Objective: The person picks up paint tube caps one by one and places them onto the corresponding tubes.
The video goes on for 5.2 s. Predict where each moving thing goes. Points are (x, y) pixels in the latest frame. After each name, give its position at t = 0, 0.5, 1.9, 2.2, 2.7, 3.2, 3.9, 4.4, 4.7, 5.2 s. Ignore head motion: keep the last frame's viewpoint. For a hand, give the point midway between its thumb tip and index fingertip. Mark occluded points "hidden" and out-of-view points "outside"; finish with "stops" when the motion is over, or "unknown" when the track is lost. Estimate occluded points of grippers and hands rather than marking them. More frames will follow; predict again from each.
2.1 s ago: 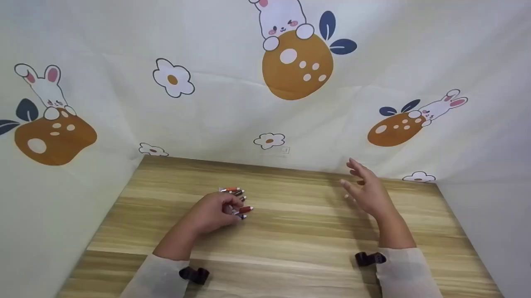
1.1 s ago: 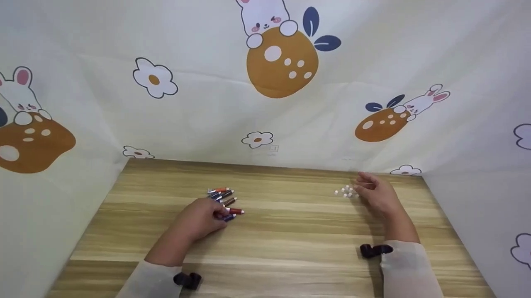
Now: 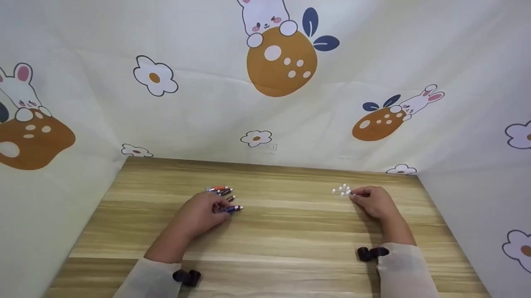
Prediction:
dark blue paint tube: (229, 209) (227, 198) (253, 202) (256, 206) (258, 209) (261, 211) (263, 212) (266, 214) (267, 216) (270, 219)
small white tube cap: (350, 194) (349, 181) (339, 183) (338, 185) (331, 192) (322, 198) (313, 203) (308, 209) (303, 213) (293, 220)
left hand: (226, 216) (231, 202) (253, 207) (257, 212) (260, 215) (261, 215) (263, 217) (265, 219) (267, 221) (270, 224)
right hand: (348, 197) (345, 183) (334, 185) (333, 186) (327, 195) (318, 202) (309, 207) (303, 214) (298, 217) (290, 224)

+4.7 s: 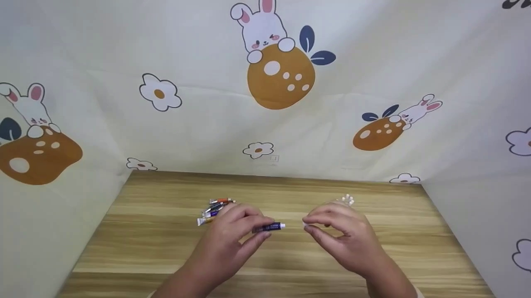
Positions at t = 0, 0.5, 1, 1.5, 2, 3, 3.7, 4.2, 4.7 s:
dark blue paint tube: (270, 227) (273, 231) stops
small white tube cap: (305, 223) (295, 231) (290, 233) stops
left hand: (270, 232) (273, 236) stops
right hand: (301, 228) (292, 235) (289, 238) (287, 239) (288, 240) (287, 242) (288, 238) (287, 234) (287, 241)

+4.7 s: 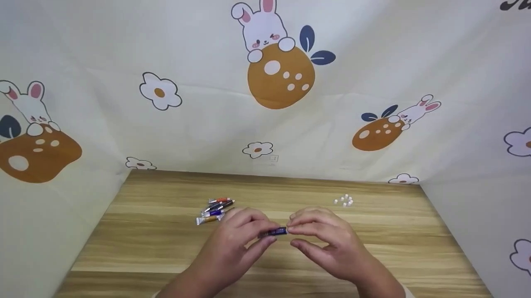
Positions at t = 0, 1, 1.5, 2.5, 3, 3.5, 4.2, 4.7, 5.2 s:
dark blue paint tube: (275, 232) (276, 235) (278, 231) (278, 237) (276, 244) (275, 251) (273, 259) stops
small white tube cap: (289, 230) (291, 233) (292, 229) (292, 236) (288, 244) (285, 253) (284, 262) stops
left hand: (275, 237) (276, 240) (275, 237) (274, 242) (271, 248) (269, 253) (267, 264) stops
right hand: (287, 239) (287, 236) (288, 233) (316, 193) (326, 184) (334, 186) (348, 190) (347, 201) (345, 204)

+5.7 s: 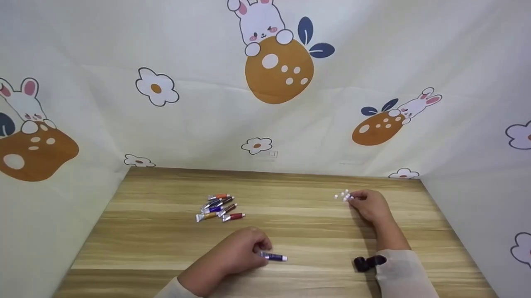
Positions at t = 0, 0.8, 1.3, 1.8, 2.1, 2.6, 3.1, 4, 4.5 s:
ochre yellow paint tube: (208, 216) (208, 216) (208, 216) (208, 216) (208, 216) (208, 216) (208, 215) (211, 216) (218, 207)
small white tube cap: (351, 197) (354, 186) (348, 183) (342, 182) (338, 183) (335, 184) (334, 185) (330, 193) (327, 199)
left hand: (265, 260) (254, 232) (242, 222) (228, 215) (219, 213) (208, 215) (205, 219) (208, 221) (219, 213)
right hand: (347, 200) (350, 188) (344, 185) (337, 184) (333, 185) (330, 186) (329, 188) (324, 195) (322, 203)

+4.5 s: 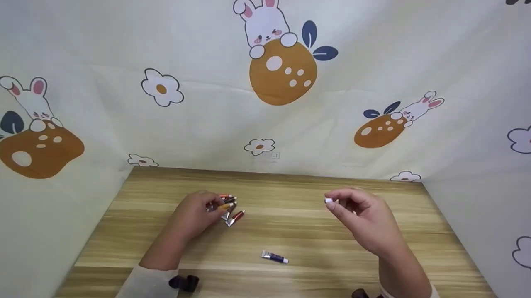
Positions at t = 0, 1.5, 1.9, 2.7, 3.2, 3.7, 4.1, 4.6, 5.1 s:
ochre yellow paint tube: (221, 207) (255, 215) (265, 226) (272, 234) (274, 236) (275, 238) (275, 240) (274, 236) (275, 236)
small white tube cap: (329, 200) (323, 222) (315, 227) (296, 233) (291, 235) (290, 236) (290, 238) (290, 233) (289, 234)
left hand: (221, 213) (254, 219) (264, 230) (273, 239) stops
right hand: (324, 204) (319, 228) (310, 231) (292, 237) (288, 239) (286, 240) (289, 243) (290, 229) (286, 239)

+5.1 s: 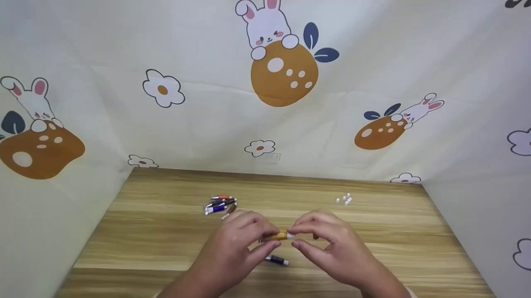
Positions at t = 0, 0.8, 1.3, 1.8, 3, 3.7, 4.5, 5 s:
ochre yellow paint tube: (277, 237) (277, 236) (277, 236) (278, 237) (283, 232) (282, 246) (275, 251) (276, 254)
small white tube cap: (290, 235) (291, 234) (290, 234) (292, 236) (296, 230) (292, 244) (284, 250) (285, 253)
left hand: (276, 242) (276, 241) (276, 241) (277, 243) (278, 237) (275, 249) (268, 256) (269, 260)
right hand: (287, 240) (286, 235) (288, 241) (287, 240) (293, 232) (329, 183) (346, 185) (341, 198)

